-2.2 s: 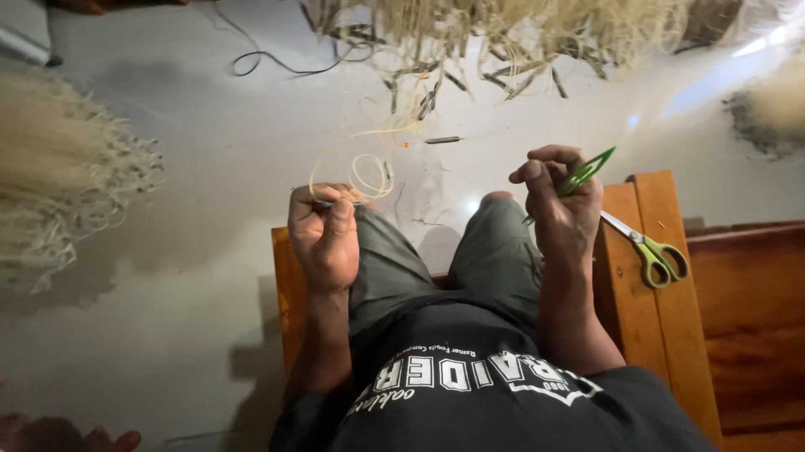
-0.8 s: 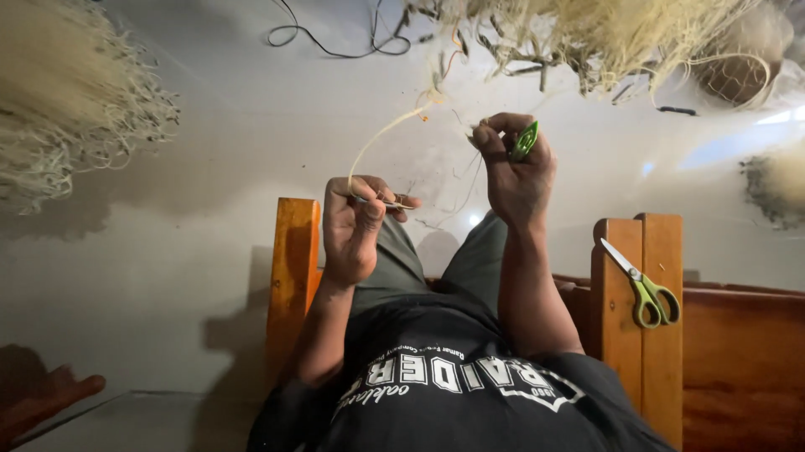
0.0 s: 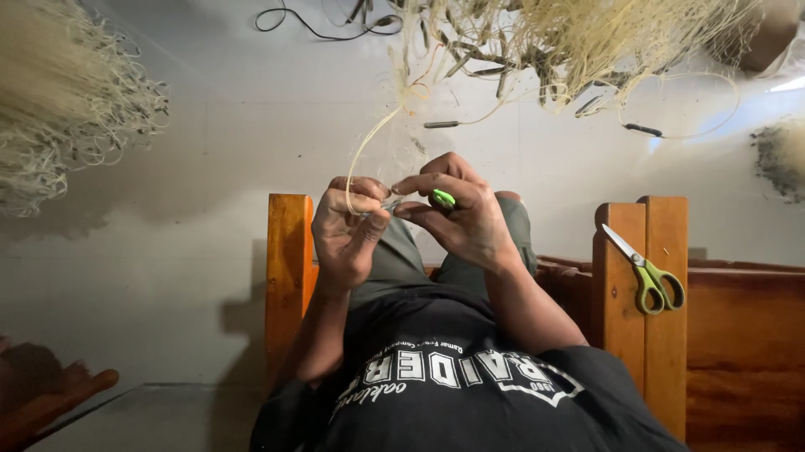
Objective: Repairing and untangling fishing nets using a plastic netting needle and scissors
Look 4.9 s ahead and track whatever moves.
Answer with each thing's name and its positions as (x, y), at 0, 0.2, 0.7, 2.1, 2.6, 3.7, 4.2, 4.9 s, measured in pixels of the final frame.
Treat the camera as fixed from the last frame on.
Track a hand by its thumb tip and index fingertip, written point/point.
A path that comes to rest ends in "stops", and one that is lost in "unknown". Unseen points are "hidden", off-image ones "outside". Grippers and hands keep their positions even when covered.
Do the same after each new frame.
green plastic netting needle: (443, 200) (444, 203) (453, 202) outside (703, 211) (546, 200) (633, 226) (653, 226)
pale fishing net with weighted line: (396, 126) (405, 122) (409, 124) (595, 47) (514, 60) (492, 81) (504, 81) (522, 73)
left hand: (385, 210)/(372, 209) (388, 209)/(384, 198) (370, 213)/(380, 211) (390, 5)/outside (320, 114)/(329, 102) (358, 127)/(363, 110) (360, 109)/(366, 110) (363, 100)/(376, 100)
right hand: (397, 208)/(397, 190) (400, 214)/(401, 200) (412, 210)/(416, 196) (762, 297)/outside (740, 176)/(723, 159) (519, 172)/(503, 160) (638, 189)/(636, 175) (657, 188)/(654, 184)

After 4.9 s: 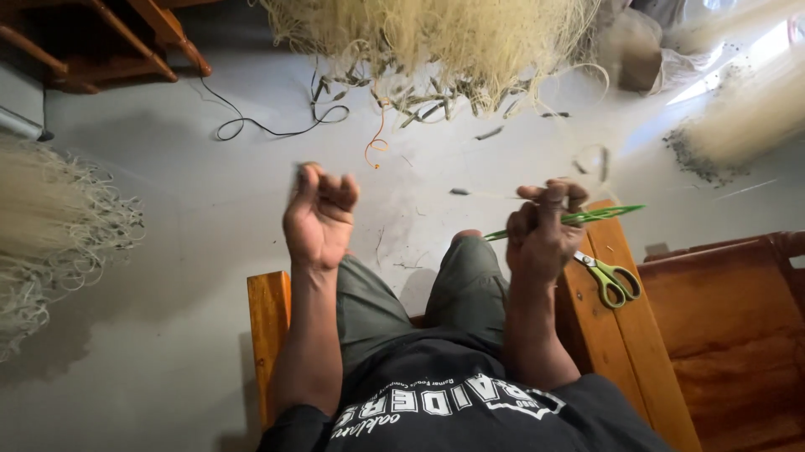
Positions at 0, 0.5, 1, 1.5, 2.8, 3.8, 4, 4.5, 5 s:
green plastic netting needle: (569, 220) (558, 241) (416, 246) (498, 216) (460, 213) (499, 262) (501, 269) (486, 257) (655, 243)
pale fishing net with weighted line: (428, 126) (394, 144) (384, 169) (377, 166) (397, 151) (387, 216) (391, 226) (360, 267) (335, 274)
left hand: (308, 172)/(319, 170) (154, 180)/(166, 160) outside (160, 250)/(162, 249) (336, 221)/(345, 219) (261, 286)/(280, 288) (279, 304)/(301, 304) (321, 344)/(329, 339) (339, 326)/(316, 326)
right hand: (560, 189)/(558, 187) (537, 220)/(533, 215) (379, 247)/(380, 248) (481, 191)/(478, 191) (440, 193)/(432, 191) (482, 239)/(472, 234) (488, 244)/(479, 241) (455, 271)/(457, 266) (632, 247)/(641, 252)

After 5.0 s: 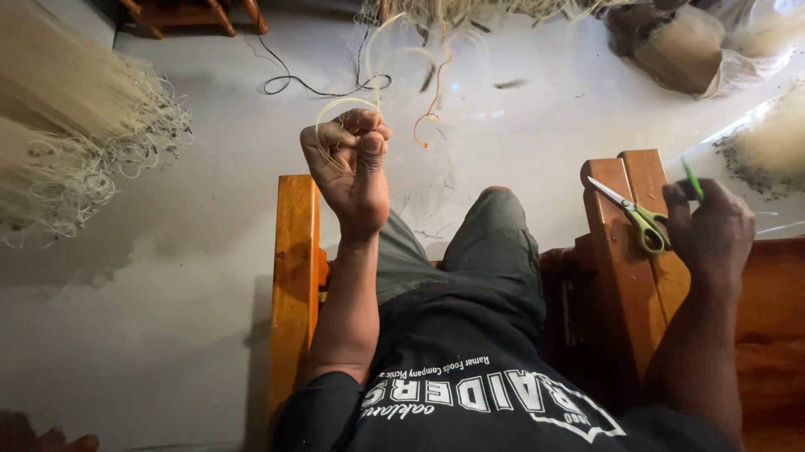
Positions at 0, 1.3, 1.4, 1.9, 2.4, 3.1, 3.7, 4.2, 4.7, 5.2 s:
green plastic netting needle: (693, 183) (650, 215) (653, 216) (643, 213) (519, 199) (492, 186) (496, 195) (644, 187) (661, 216) (415, 135)
green-handled scissors: (636, 216) (633, 208) (635, 209) (635, 200) (487, 165) (459, 152) (459, 161) (629, 185) (649, 223) (670, 232)
pale fishing net with weighted line: (377, 82) (348, 87) (348, 87) (326, 97) (338, 88) (363, 87) (373, 88) (282, 80) (284, 76) (296, 90)
left hand: (373, 139)/(349, 144) (334, 148)/(311, 154) (338, 150)/(312, 157) (310, 159)/(281, 172) (347, 156)/(306, 169) (383, 154)/(344, 161) (388, 169)/(344, 165) (172, 177)/(121, 152) (66, 205)/(81, 175) (92, 267)/(42, 155)
right hand: (668, 185)/(676, 195) (655, 237)/(654, 216) (655, 239)/(656, 218) (639, 228)/(651, 206) (506, 197)/(497, 140) (480, 166)/(470, 124) (489, 173)/(472, 133) (643, 201)/(645, 180) (655, 233)/(659, 231) (387, 170)/(347, 110)

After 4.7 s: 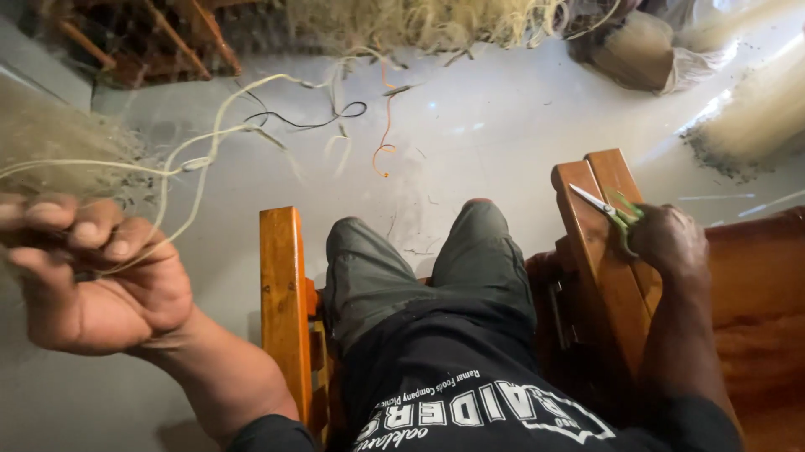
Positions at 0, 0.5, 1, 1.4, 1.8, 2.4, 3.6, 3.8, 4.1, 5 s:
green plastic netting needle: (628, 208) (375, 156) (422, 164) (473, 184) (463, 190) (448, 178) (439, 180) (447, 178) (460, 177) (453, 185)
pale fishing net with weighted line: (239, 113) (250, 126) (264, 110) (318, 100) (343, 109) (346, 125) (364, 123) (354, 116) (321, 108) (311, 103)
left hand: (30, 256)/(43, 226) (55, 312)/outside (78, 196)/(59, 176) (196, 149)/(181, 142) (282, 165)/(277, 163) (348, 185)/(297, 197) (364, 195)/(312, 193) (315, 165)/(280, 180) (198, 147)/(179, 165) (188, 173)/(163, 180)
right hand: (624, 226)/(628, 223) (351, 191)/(307, 138) (365, 170)/(375, 133) (399, 188)/(428, 145) (388, 190)/(414, 144) (379, 172)/(398, 138) (375, 184)/(397, 134) (388, 172)/(418, 127) (404, 168)/(438, 126) (398, 177)/(426, 134)

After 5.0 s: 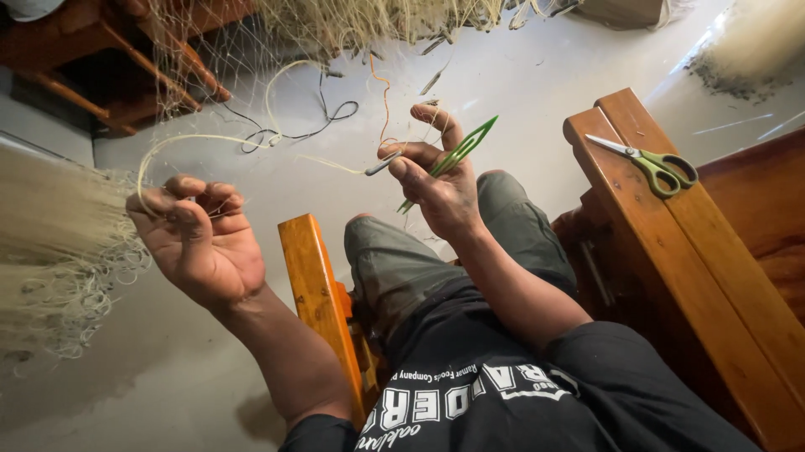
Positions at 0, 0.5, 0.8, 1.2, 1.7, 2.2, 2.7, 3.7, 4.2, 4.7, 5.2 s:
green plastic netting needle: (453, 159) (433, 160) (413, 158) (351, 121) (515, 108) (522, 119) (532, 118) (548, 102) (544, 105) (368, 191) (465, 127)
pale fishing net with weighted line: (296, 107) (248, 102) (245, 100) (256, 118) (278, 100) (295, 96) (284, 100) (294, 88) (304, 88) (316, 88) (307, 96)
left hand: (192, 199)/(171, 211) (141, 219)/(149, 211) (127, 225)/(138, 212) (101, 263)/(106, 238) (84, 224)/(97, 233) (101, 217)/(104, 225) (102, 221)/(109, 216) (274, 180)/(259, 186) (283, 169)/(296, 162) (319, 219)/(333, 210) (352, 193)/(317, 230)
right hand: (396, 162)/(416, 115) (385, 175)/(396, 125) (373, 160)/(362, 158) (320, 99)/(299, 107) (488, 80)/(476, 83) (493, 93)/(482, 97) (507, 90)/(495, 92) (519, 79)/(514, 78) (559, 80)/(542, 80) (370, 204)/(353, 179) (485, 132)/(450, 95)

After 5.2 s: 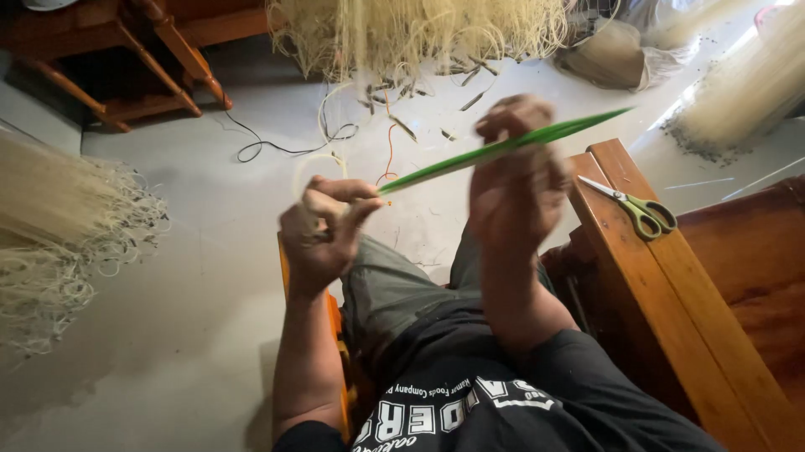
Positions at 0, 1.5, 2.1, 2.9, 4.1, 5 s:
green plastic netting needle: (503, 149) (625, 167) (625, 164) (400, 200) (339, 145) (381, 165)
pale fishing net with weighted line: (352, 107) (330, 110) (327, 109) (344, 119) (278, 112) (294, 128)
left hand: (381, 202)/(343, 235) (325, 174)/(290, 207) (325, 175)/(291, 209) (356, 181)/(320, 214) (270, 161)/(263, 162) (317, 176)/(296, 199)
right hand: (528, 154)/(498, 118) (644, 159)/(606, 147) (627, 144)/(601, 140) (371, 188)/(366, 173) (298, 143)/(292, 138) (334, 168)/(328, 163)

